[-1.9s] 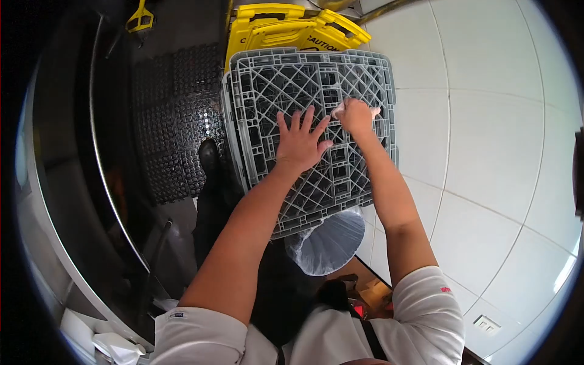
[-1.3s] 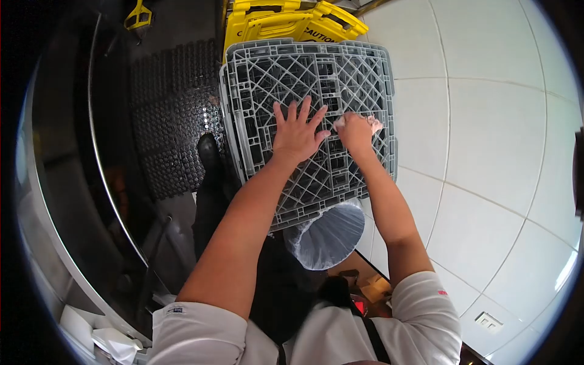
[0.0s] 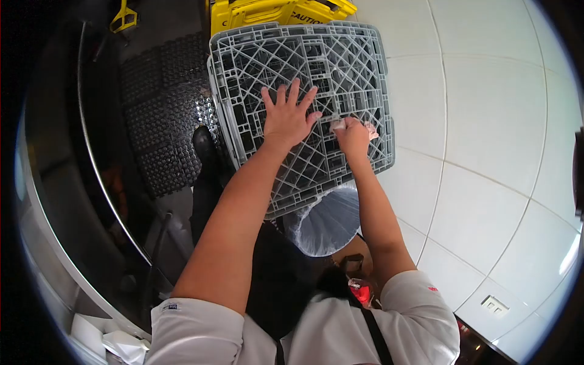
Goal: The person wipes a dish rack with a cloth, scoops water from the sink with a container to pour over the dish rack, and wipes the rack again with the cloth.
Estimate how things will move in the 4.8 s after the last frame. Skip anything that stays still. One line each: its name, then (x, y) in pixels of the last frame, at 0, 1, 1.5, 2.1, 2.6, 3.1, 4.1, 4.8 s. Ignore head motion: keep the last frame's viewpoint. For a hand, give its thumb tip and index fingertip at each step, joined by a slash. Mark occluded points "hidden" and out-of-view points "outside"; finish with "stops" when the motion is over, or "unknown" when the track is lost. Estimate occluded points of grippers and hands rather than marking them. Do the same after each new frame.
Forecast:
pink cloth: (358, 128) (363, 146) (369, 140) (369, 144) (369, 140) (369, 141) (366, 128) (400, 145)
right hand: (337, 128)/(344, 129) (345, 149)/(347, 148) (356, 136)/(356, 136) (356, 145)/(361, 139) (360, 136)/(359, 133) (360, 134)/(359, 129) (364, 114)/(361, 115) (398, 138)/(396, 137)

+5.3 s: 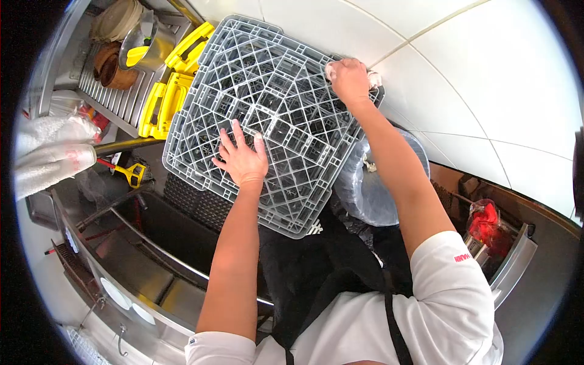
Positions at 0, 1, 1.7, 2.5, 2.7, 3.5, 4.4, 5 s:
pink cloth: (352, 75) (304, 120) (362, 144) (360, 98) (360, 98) (366, 97) (263, 174) (244, 185)
left hand: (257, 135)/(233, 121) (258, 136)/(233, 121) (261, 139)/(233, 122) (272, 160)/(233, 120) (272, 160)/(233, 120) (273, 157)/(233, 120) (213, 174)/(212, 140) (202, 181)/(214, 150)
right hand: (334, 71)/(331, 69) (293, 135)/(286, 132) (361, 143)/(358, 137) (344, 107)/(347, 91) (344, 107)/(347, 90) (351, 101)/(349, 93) (244, 183)/(246, 173) (227, 233)/(244, 229)

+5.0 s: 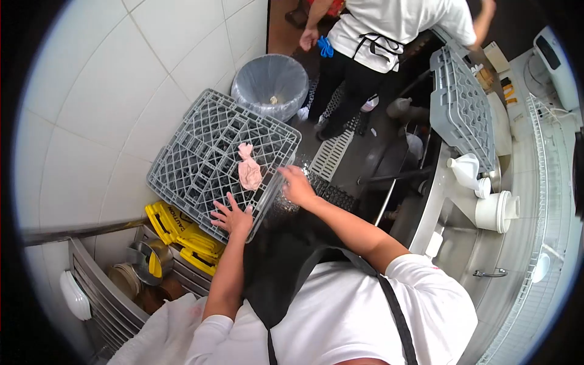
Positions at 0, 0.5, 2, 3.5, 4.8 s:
left hand: (250, 208)/(227, 194) (250, 212)/(222, 194) (248, 217)/(230, 206) (317, 289)/(317, 275) (476, 161)/(465, 140)
right hand: (285, 185)/(279, 168) (340, 189)/(344, 175) (409, 295)/(412, 288) outside (379, 356)/(378, 355)

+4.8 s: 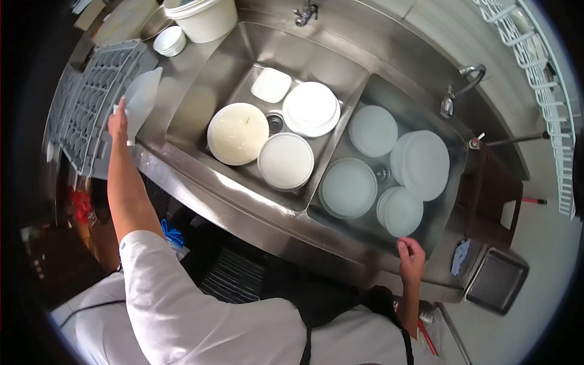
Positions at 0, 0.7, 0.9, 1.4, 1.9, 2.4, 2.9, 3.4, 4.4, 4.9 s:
pink cloth: (195, 316) (195, 316) (195, 316) (195, 316) (195, 316) (195, 316) (195, 316) (195, 316) (201, 303) (209, 333)
translucent plastic scoop container: (141, 102) (233, 126) (235, 129) (318, 143) (405, 158) (402, 126) (365, 168) (379, 170) (171, 248) (198, 308)
left hand: (124, 99)/(115, 115) (201, 153)/(211, 139) (210, 167)/(216, 150) (283, 174)/(289, 164) (382, 206)/(392, 195) (387, 177)/(384, 165) (350, 203)/(343, 201) (250, 266)/(239, 265) (191, 308)/(185, 308) (199, 342)/(194, 337)
right hand: (401, 242)/(400, 239) (435, 102)/(438, 107) (449, 103)/(468, 105) (479, 85)/(480, 85) (394, 207)/(400, 206) (387, 169)/(389, 163) (368, 202)/(375, 195) (414, 194)/(405, 188) (184, 262)/(180, 253) (192, 303)/(195, 302)

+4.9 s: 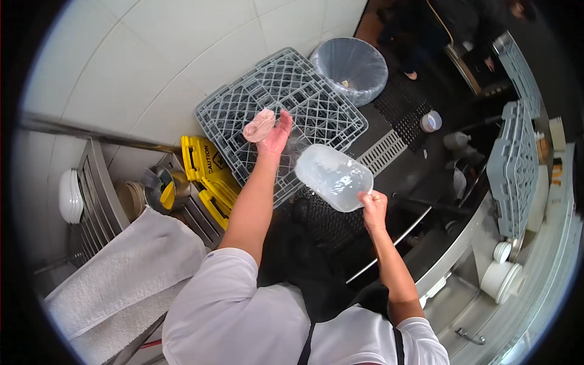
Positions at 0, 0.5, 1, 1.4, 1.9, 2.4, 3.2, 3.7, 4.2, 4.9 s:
pink cloth: (260, 126) (222, 122) (246, 102) (404, 239) (392, 294) (486, 232) stops
translucent plastic scoop container: (334, 177) (325, 133) (340, 157) (371, 197) (394, 255) (380, 264) (354, 156) (324, 93) (282, 79) (262, 90)
left hand: (259, 114)/(270, 111) (210, 114)/(212, 106) (252, 103)/(249, 86) (431, 272)/(445, 256) (420, 320)/(424, 309) (504, 281)/(502, 257) (332, 130)/(335, 109) (313, 78)/(308, 62) (274, 80)/(276, 64) (243, 93)/(232, 81)
right hand: (359, 194)/(355, 195) (346, 147)/(345, 152) (364, 182)/(359, 184) (371, 230)/(371, 226) (387, 274)/(377, 270) (377, 272)/(370, 272) (364, 176)/(368, 186) (339, 102)/(344, 114) (293, 86)/(307, 97) (275, 96)/(290, 104)

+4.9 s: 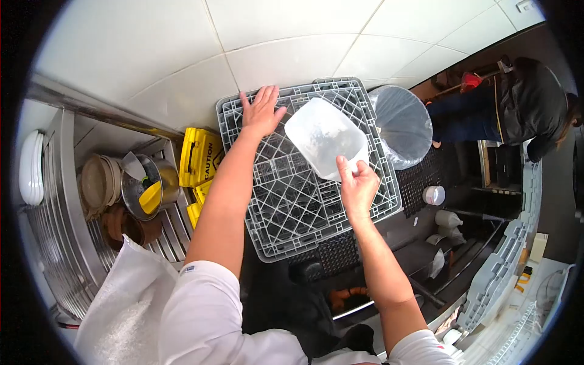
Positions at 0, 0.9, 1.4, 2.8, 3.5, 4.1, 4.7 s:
translucent plastic scoop container: (326, 138) (387, 190) (431, 339) outside (380, 279) (387, 259) (387, 293)
left hand: (287, 112)/(279, 89) (345, 161)/(342, 130) (347, 189)/(343, 162) (301, 281)/(298, 256) (377, 224)/(394, 202) (380, 193)/(387, 187) (378, 191)/(387, 186)
right hand: (341, 158)/(350, 173) (356, 224)/(377, 229) (406, 358)/(400, 360) outside (378, 304)/(374, 304) (389, 284)/(385, 282) (382, 318)/(377, 316)

